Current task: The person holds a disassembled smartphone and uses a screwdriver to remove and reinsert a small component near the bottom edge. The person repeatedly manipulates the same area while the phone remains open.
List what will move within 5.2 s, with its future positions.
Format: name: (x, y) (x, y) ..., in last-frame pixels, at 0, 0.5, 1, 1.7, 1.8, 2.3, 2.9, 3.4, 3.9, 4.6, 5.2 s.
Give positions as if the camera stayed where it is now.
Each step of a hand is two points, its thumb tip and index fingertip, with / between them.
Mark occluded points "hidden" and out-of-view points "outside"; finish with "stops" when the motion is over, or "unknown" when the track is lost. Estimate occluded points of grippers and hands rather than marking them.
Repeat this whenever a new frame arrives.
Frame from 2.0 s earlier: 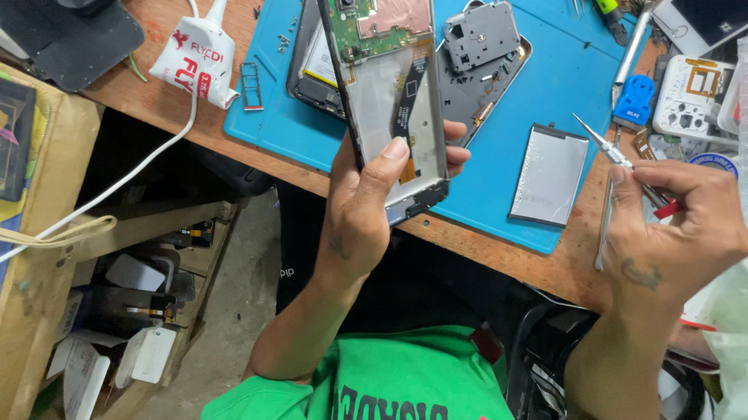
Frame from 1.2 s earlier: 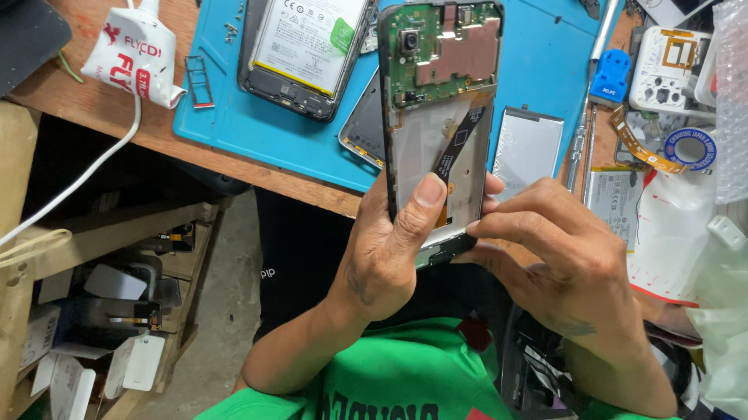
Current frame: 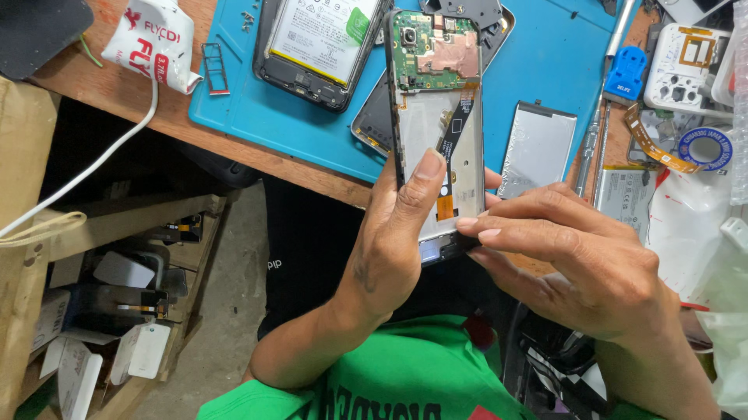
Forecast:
open smartphone frame with green circuit board: (436, 136) (426, 133) (423, 134) (484, 154) (484, 155) (415, 142) (414, 154) (429, 161) (435, 162) (435, 163) (439, 179)
small black phone speaker cover: (448, 245) (438, 243) (447, 253) (482, 254) (482, 252) (513, 320) (552, 170) (546, 160) stops
left hand: (423, 160)/(464, 146) (412, 154)/(461, 144) (412, 180)/(473, 161) (467, 224)/(498, 194) (470, 223)/(500, 193) (406, 173)/(459, 155) (404, 181)/(462, 164) (449, 226)/(479, 195) (459, 244)/(489, 205) (463, 242)/(489, 208) (471, 270)/(488, 219)
right hand: (472, 247)/(484, 218) (478, 269)/(480, 246) (492, 263)/(531, 217) (485, 269)/(501, 245) (487, 272)/(510, 253) (538, 299)/(552, 287) (571, 183)/(595, 186) (499, 264)/(508, 220) (487, 259)/(504, 227) (488, 258)/(508, 233) (489, 261)/(499, 229)

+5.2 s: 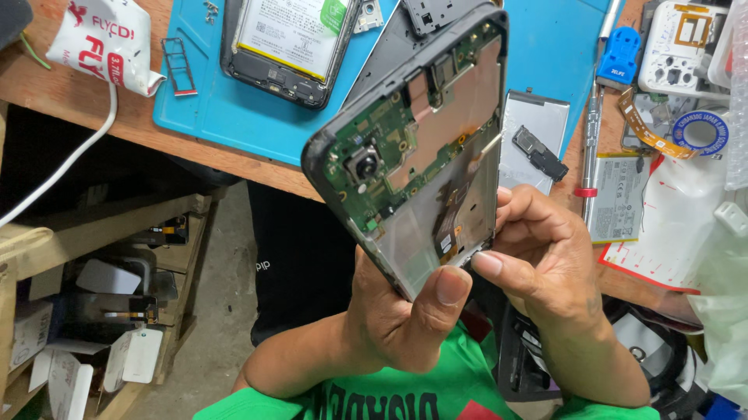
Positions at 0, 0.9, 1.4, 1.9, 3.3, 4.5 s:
open smartphone frame with green circuit board: (427, 175) (397, 146) (399, 153) (404, 151) (405, 154) (438, 155)
left hand: (463, 276)/(479, 219) (402, 210)/(451, 176) (405, 203)/(457, 172) (431, 229)/(454, 186) (434, 225)/(460, 183) (457, 243)/(467, 185)

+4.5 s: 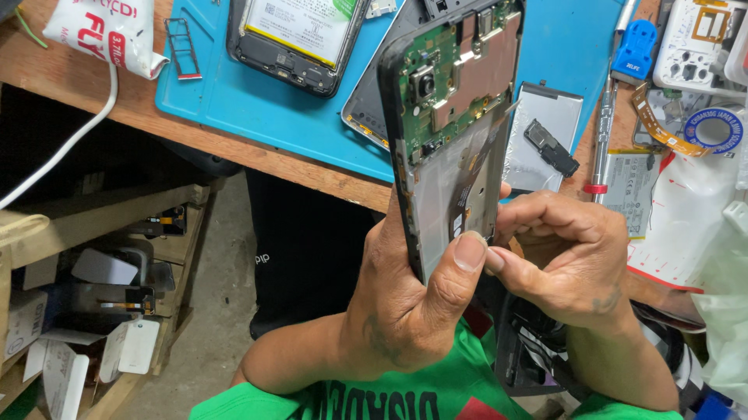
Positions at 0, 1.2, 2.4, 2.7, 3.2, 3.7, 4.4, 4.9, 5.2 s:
open smartphone frame with green circuit board: (450, 149) (423, 141) (415, 139) (416, 144) (413, 147) (415, 136) (428, 112) (440, 117) (443, 118)
left hand: (473, 241)/(482, 181) (446, 226)/(464, 182) (436, 226)/(460, 176) (445, 229)/(466, 180) (443, 237)/(469, 188) (452, 241)/(451, 191) (454, 238)/(430, 172) (462, 236)/(442, 179) (463, 240)/(441, 183)
right hand: (491, 252)/(492, 225) (487, 246)/(496, 228) (493, 254)/(504, 229) (488, 249)/(496, 227) (495, 248)/(498, 226) (496, 239)/(492, 223) (485, 237)/(480, 213) (491, 229)/(485, 213) (485, 238)/(491, 214)

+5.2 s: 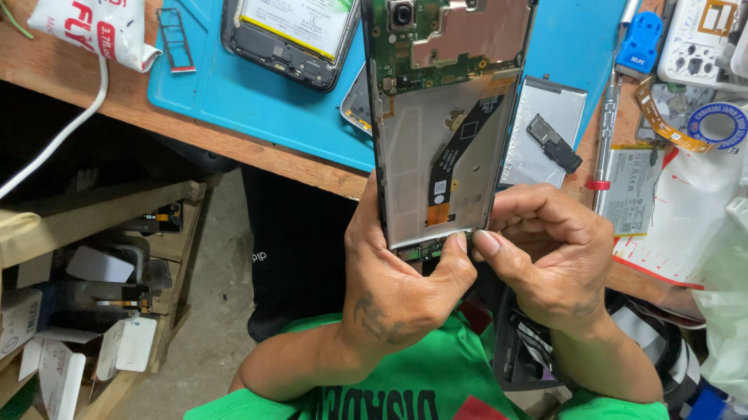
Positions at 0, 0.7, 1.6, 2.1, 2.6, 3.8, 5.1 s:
open smartphone frame with green circuit board: (443, 114) (446, 116) (453, 124) (442, 125) (445, 128) (431, 130) (388, 102)
left hand: (463, 238)/(441, 180) (462, 239)/(442, 179) (465, 251)/(437, 189) (465, 253)/(432, 187) (465, 249)/(432, 194) (467, 248)/(442, 193) (421, 230)/(412, 162)
right hand: (485, 236)/(491, 212) (491, 235)/(495, 218) (489, 241)/(501, 221) (491, 241)/(497, 213) (492, 236)/(498, 217) (498, 232)/(498, 215) (574, 175)/(594, 174)

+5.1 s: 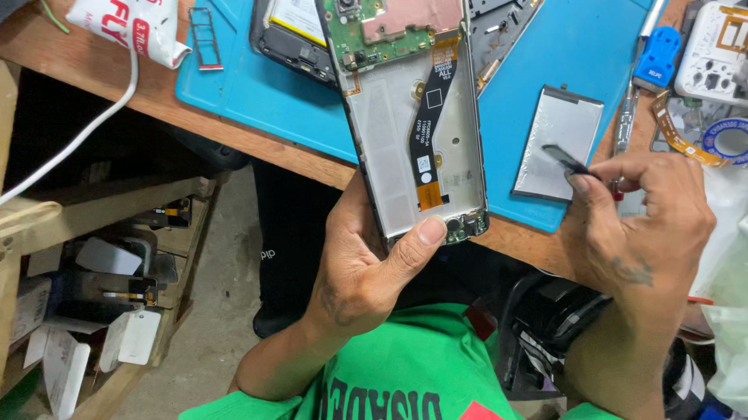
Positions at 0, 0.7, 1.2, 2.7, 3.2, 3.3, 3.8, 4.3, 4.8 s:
open smartphone frame with green circuit board: (409, 103) (409, 102) (430, 107) (444, 104) (436, 105) (442, 106) (441, 109) (446, 129) (476, 148)
small black phone speaker cover: (569, 162) (492, 246) (455, 235) (469, 228) (465, 230) (463, 231) (463, 218) (473, 234) (475, 247)
left hand: (437, 230)/(429, 163) (405, 217)/(428, 167) (398, 203)/(432, 158) (420, 237)/(443, 163) (423, 248)/(438, 160) (433, 265)/(440, 163) (446, 236)/(442, 155) (445, 252)/(444, 181) (454, 267)/(455, 213)
right hand: (582, 181)/(603, 181) (525, 249)/(553, 228) (489, 236)/(507, 218) (504, 222)/(528, 195) (495, 227)/(517, 203) (493, 229)/(514, 202) (485, 216)/(511, 185) (524, 221)/(523, 208) (524, 235)/(522, 226)

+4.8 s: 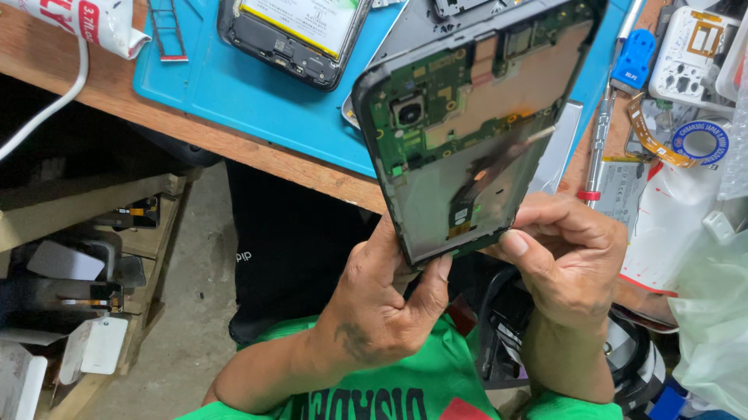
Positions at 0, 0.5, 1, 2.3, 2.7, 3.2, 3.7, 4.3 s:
open smartphone frame with green circuit board: (467, 146) (463, 152) (429, 134) (398, 110) (229, 47) (189, 38) (222, 40) (233, 33)
silver screwdriver with red cap: (600, 140) (600, 140) (600, 140) (600, 140) (622, 125) (669, 188) (494, 106) (520, 101)
small black phone speaker cover: (465, 247) (463, 250) (462, 243) (448, 234) (355, 179) (314, 162) (322, 157) (329, 148)
left hand: (444, 267)/(446, 212) (456, 266)/(447, 214) (454, 256)/(438, 212) (436, 243)/(422, 184) (335, 190)/(303, 136) (297, 174)/(261, 108) (306, 166)/(279, 109) (319, 158)/(295, 106)
right hand: (513, 235)/(511, 226) (507, 238)/(512, 226) (492, 241)/(509, 223) (555, 215)/(562, 194) (607, 160)/(627, 165) (684, 184)/(720, 169) (480, 109)/(549, 75) (508, 98)/(579, 75)

